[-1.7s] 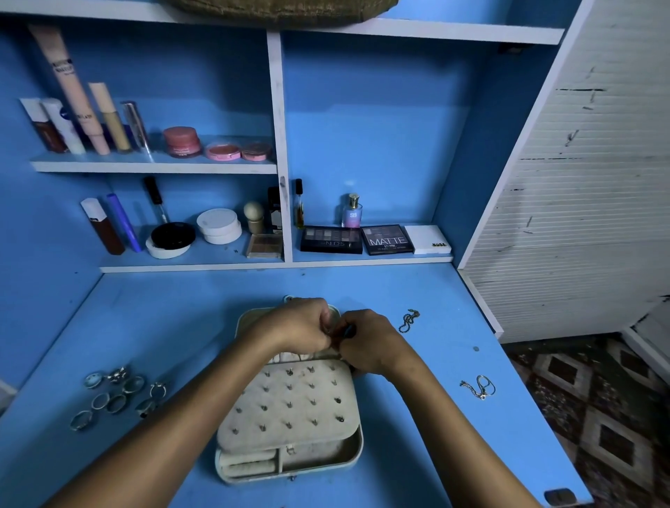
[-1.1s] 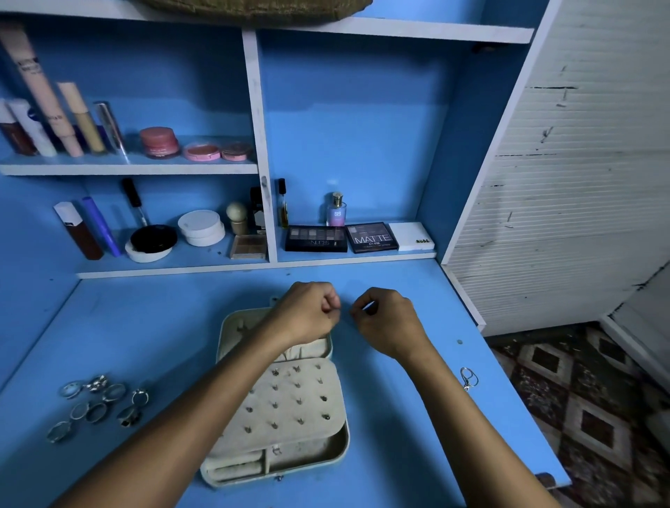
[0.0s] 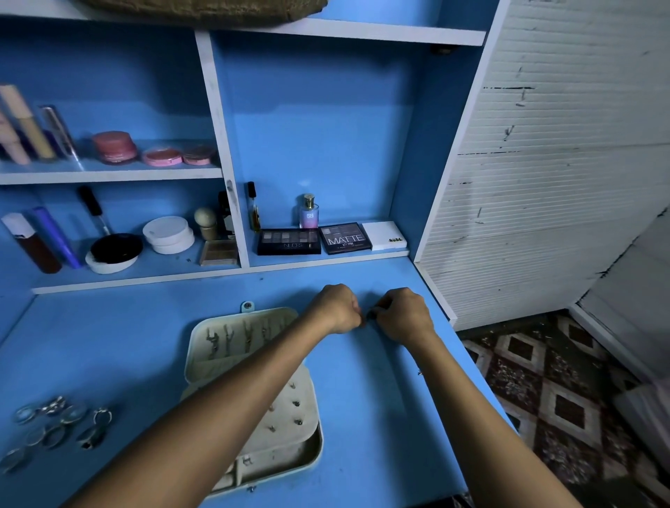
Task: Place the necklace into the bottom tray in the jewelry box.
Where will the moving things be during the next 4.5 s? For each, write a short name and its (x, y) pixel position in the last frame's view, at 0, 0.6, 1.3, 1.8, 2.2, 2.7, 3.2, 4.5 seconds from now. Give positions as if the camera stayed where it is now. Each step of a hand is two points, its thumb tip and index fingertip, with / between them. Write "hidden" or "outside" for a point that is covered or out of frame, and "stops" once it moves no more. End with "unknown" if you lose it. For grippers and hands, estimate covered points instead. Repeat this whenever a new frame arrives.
dark chain necklace: (371, 314) (370, 315) (363, 309) (364, 312) (355, 310) (352, 307) (352, 284) (280, 324)
left hand: (360, 322)/(358, 321) (342, 317)/(346, 323) (356, 298)/(363, 298) (359, 298)/(361, 296) (338, 288)/(343, 286) (326, 296)/(341, 299) (359, 289)/(353, 305) (263, 320)/(268, 321)
right hand: (376, 312)/(378, 313) (382, 317)/(367, 312) (361, 312)/(361, 309) (364, 316)/(374, 320) (373, 309)/(377, 319) (377, 299)/(373, 302) (355, 267)/(354, 270) (292, 305)/(292, 312)

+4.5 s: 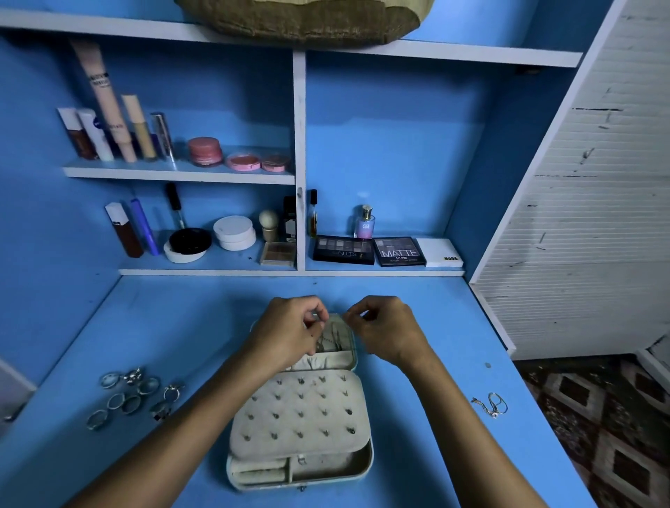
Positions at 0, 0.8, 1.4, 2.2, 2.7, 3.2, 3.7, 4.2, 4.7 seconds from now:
left hand: (319, 324)/(325, 326) (310, 325)/(325, 332) (324, 334)/(332, 341) (337, 349)/(340, 344) (327, 340)/(338, 332) (331, 338)/(341, 341) (334, 341)/(341, 351) (334, 343)/(319, 349) (337, 351)/(345, 347)
right hand: (348, 313)/(348, 320) (342, 319)/(354, 328) (337, 327)/(356, 333) (356, 325)/(341, 317) (356, 321)/(345, 316) (351, 350)/(339, 351) (357, 346)/(347, 354) stops

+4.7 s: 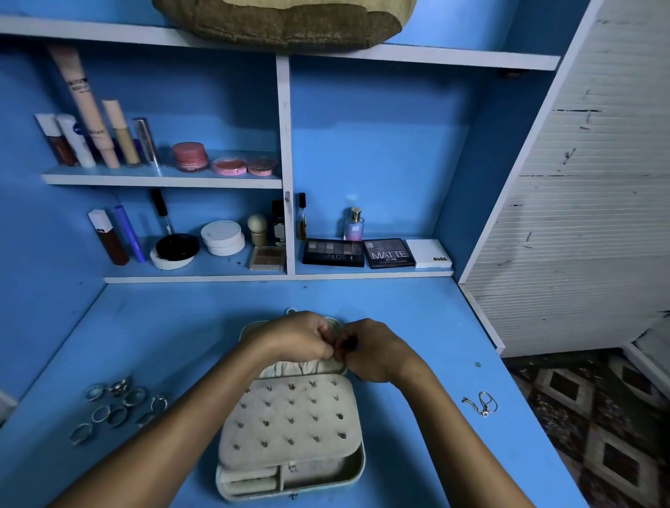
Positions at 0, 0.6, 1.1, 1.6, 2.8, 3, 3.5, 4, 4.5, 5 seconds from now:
thin gold pendant necklace: (482, 404) (482, 404) (482, 404) (482, 404) (476, 379) (458, 363) (407, 350) (357, 327) (320, 309) (306, 317)
left hand: (327, 354)/(336, 350) (330, 354)/(333, 348) (404, 345)/(407, 341) (467, 398)/(472, 394) (463, 371)/(472, 371) (445, 356)/(458, 360) (390, 338)/(404, 352) (340, 311)/(334, 327) (306, 305)/(314, 316) (289, 312)/(297, 312)
right hand: (345, 349)/(339, 357) (346, 345)/(339, 349) (428, 342)/(422, 344) (494, 397)/(490, 390) (479, 385)/(473, 382) (469, 371)/(462, 362) (421, 340)/(412, 341) (371, 305)/(355, 305) (329, 300)/(328, 308) (316, 308)/(317, 314)

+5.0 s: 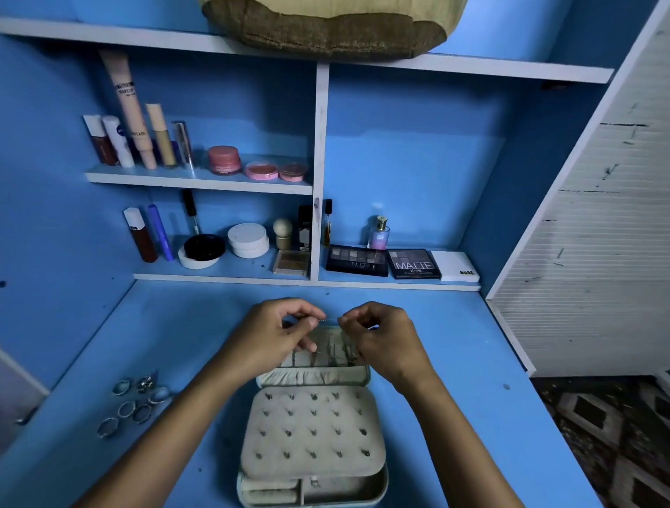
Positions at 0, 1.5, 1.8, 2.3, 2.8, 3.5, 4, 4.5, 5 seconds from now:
thin gold pendant necklace: (331, 327) (315, 346) (317, 347) (317, 348) (319, 351) (320, 353) (321, 354) stops
left hand: (314, 320)/(323, 320) (291, 345)/(311, 345) (298, 350)/(307, 342) (309, 362)/(314, 354) (311, 364)/(310, 370) (296, 348)/(316, 345) (305, 354)/(312, 360) (312, 355)/(315, 371) (317, 363)/(325, 368)
right hand: (342, 317)/(342, 324) (333, 346)/(329, 346) (333, 344)/(327, 336) (326, 343)/(315, 330) (335, 342)/(329, 340) (332, 369)/(331, 367) (338, 365)/(333, 369) stops

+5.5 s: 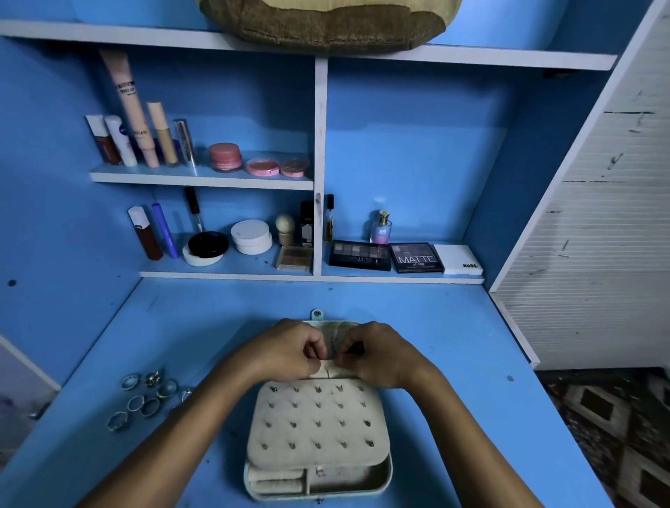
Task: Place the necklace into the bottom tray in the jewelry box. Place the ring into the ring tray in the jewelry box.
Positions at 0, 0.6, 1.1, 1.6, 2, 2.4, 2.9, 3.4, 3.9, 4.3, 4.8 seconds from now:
thin gold pendant necklace: (330, 351) (316, 347) (316, 347) (316, 347) hidden hidden hidden hidden hidden hidden hidden
cream hinged earring panel of the jewelry box: (318, 422) (318, 422) (318, 422) (318, 408) (318, 354) (317, 345) (316, 350) (315, 352) (306, 357) stops
left hand: (317, 359)/(328, 359) (261, 362)/(265, 359) (251, 401)/(260, 397) (255, 407)/(264, 388) (263, 371)/(261, 364) (263, 358)/(264, 351) (266, 360)/(266, 351) (262, 359)/(266, 354) (213, 351)/(219, 351) (148, 366)/(153, 359) (149, 381)/(148, 374)
right hand: (340, 356)/(338, 362) (379, 367)/(377, 368) (387, 398)/(376, 400) (381, 395)/(376, 397) (378, 368)/(375, 366) (371, 357)/(365, 349) (368, 357)/(367, 350) (374, 350)/(368, 351) (324, 332)/(321, 331) (246, 342)/(240, 339) (190, 393)/(204, 397)

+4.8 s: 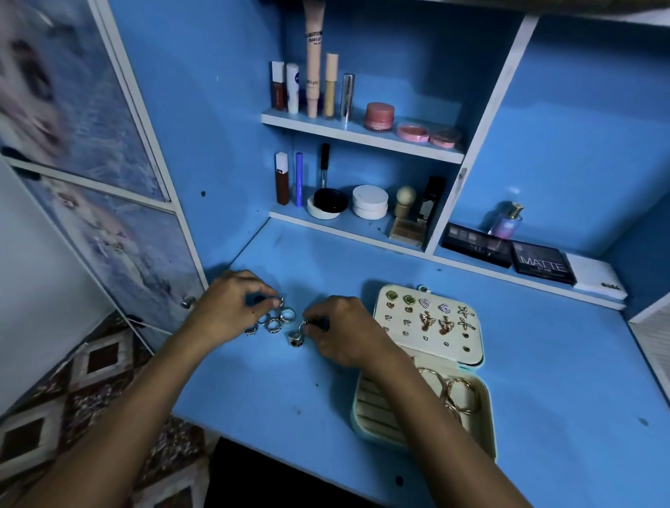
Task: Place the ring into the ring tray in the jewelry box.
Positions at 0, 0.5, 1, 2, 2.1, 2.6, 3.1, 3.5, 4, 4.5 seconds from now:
ornate silver ring: (278, 304) (280, 297) (323, 285) (384, 357) (383, 359) (384, 361) (380, 361) (380, 361) (383, 360) (385, 359)
thin silver ring: (305, 327) (310, 319) (353, 301) (399, 362) (399, 364) (400, 365) (395, 364) (394, 363) (398, 363) (403, 364)
left hand: (277, 304)/(276, 298) (273, 297)/(276, 296) (322, 293)/(321, 285) (390, 362)/(393, 351) (391, 366)/(393, 350) (390, 368)/(391, 357) (386, 367)/(386, 360) (385, 362)/(388, 360) (307, 317)/(310, 316) (259, 306)/(261, 305)
right hand: (309, 325)/(318, 332) (314, 314)/(310, 314) (358, 303)/(355, 299) (402, 369)/(399, 357) (401, 368)/(397, 356) (398, 369)/(397, 357) (402, 369)/(395, 364) (404, 366)/(395, 362) (370, 322)/(364, 320) (280, 322)/(274, 322)

